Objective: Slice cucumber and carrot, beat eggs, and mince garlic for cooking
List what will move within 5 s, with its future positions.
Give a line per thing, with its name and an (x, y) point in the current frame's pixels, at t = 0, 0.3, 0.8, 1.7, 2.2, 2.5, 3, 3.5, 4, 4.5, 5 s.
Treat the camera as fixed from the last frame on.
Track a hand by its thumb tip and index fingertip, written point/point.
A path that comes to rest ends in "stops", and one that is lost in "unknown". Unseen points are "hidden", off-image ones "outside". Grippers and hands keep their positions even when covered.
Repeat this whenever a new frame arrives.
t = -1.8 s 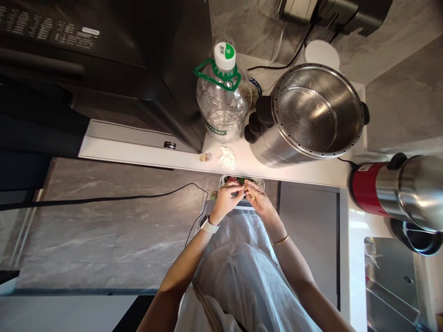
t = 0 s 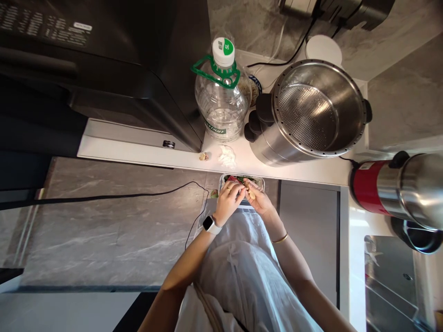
left hand: (244, 190)/(246, 189) (241, 188)/(243, 188) (246, 188)/(247, 189) (242, 192)/(247, 191) (236, 187)/(239, 188) (244, 193)/(242, 189) (235, 184)/(235, 185) (243, 190)/(246, 189) (241, 189)/(245, 188) (239, 188)/(242, 189) (239, 187)/(240, 188)
right hand: (248, 185)/(247, 180) (249, 186)/(247, 182) (248, 186)/(248, 184) (247, 186)/(246, 184) (248, 190)/(244, 188) (248, 188)/(246, 186) (245, 193)/(242, 190) (246, 190)/(247, 189) (246, 189)/(245, 187) (245, 191)/(243, 188) (246, 194)/(242, 186)

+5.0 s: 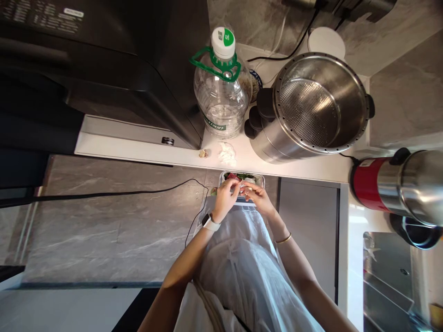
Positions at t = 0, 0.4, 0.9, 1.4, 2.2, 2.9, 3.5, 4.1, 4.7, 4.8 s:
peeled garlic cloves: (246, 190) (252, 196) (253, 196) (253, 196) (252, 194) hidden hidden hidden hidden hidden
pale garlic clove: (206, 153) (206, 153) (206, 153) (206, 153) (206, 159) (239, 173) (237, 175) (235, 174) (238, 178) (236, 179)
brownish unpeeled garlic piece: (202, 154) (202, 154) (202, 154) (202, 154) (204, 158) (240, 172) (241, 174) (251, 159) stops
left hand: (239, 184)/(240, 185) (243, 186)/(246, 185) (242, 186)/(246, 185) (239, 187)/(239, 185) (210, 160)/(206, 152) (238, 177)/(243, 169) (230, 171)/(239, 165) (235, 173)/(236, 171) (236, 175)/(242, 176) (234, 175)/(240, 176)
right hand: (246, 191)/(242, 183) (250, 194)/(245, 189) (250, 192)/(246, 189) (251, 191)/(247, 188) (249, 190)/(247, 182) (241, 172)/(242, 179) (246, 172)/(241, 175) unknown

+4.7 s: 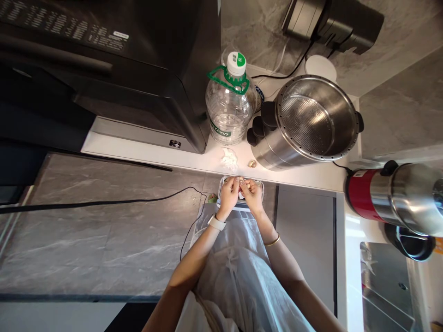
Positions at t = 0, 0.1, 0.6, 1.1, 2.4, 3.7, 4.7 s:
pale garlic clove: (240, 181) (239, 181) (240, 178) (243, 182) (245, 185) (246, 187) (252, 192)
left hand: (238, 178)/(244, 180) (236, 178)/(242, 180) (238, 178)/(242, 178) (240, 180)/(241, 181) (246, 188)/(245, 189) (247, 188)/(245, 191) (237, 192)/(239, 193)
right hand: (241, 181)/(242, 186) (241, 180)/(241, 187) (243, 180)/(241, 183) (244, 183)/(243, 182) (249, 190)/(249, 186) (249, 186)/(245, 184) (253, 184)/(253, 185)

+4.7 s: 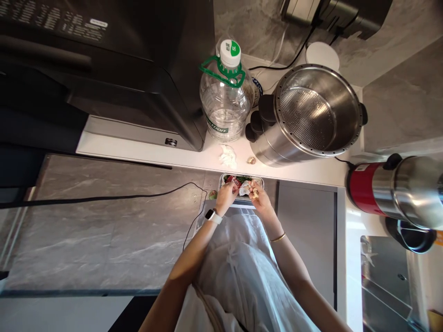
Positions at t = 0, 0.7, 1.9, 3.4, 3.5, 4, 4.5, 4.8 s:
right hand: (252, 181)/(252, 182) (246, 184)/(247, 185) (246, 183)/(244, 186) (245, 186)/(241, 186) (245, 188)/(241, 186) (242, 191)/(240, 189) (244, 187)/(244, 186) (243, 187)/(241, 184)

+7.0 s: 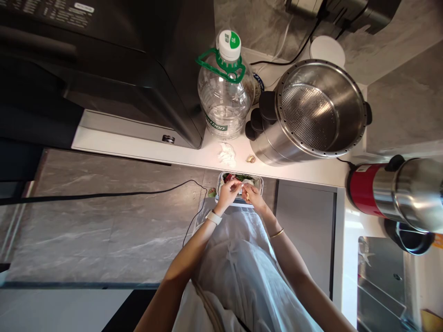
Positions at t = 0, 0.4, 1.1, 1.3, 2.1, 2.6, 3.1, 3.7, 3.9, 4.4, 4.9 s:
right hand: (244, 183)/(244, 191) (245, 187)/(242, 192) (247, 185)/(245, 191) (246, 185)/(244, 189) (246, 184)/(245, 185) (242, 185)/(240, 183) (243, 189)/(242, 185) (247, 186)/(245, 183) stops

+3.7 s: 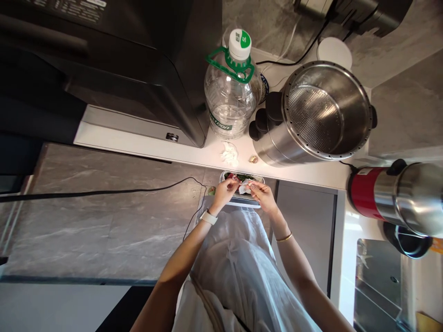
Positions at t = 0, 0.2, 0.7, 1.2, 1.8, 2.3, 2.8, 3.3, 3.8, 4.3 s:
left hand: (239, 184)/(238, 186) (238, 184)/(241, 184) (244, 187)/(248, 185) (246, 188)/(250, 187) (246, 189)/(251, 187) (245, 188)/(248, 187) (241, 189)/(245, 189) (240, 189)/(242, 193) (241, 188)/(243, 190) (245, 190)/(247, 188)

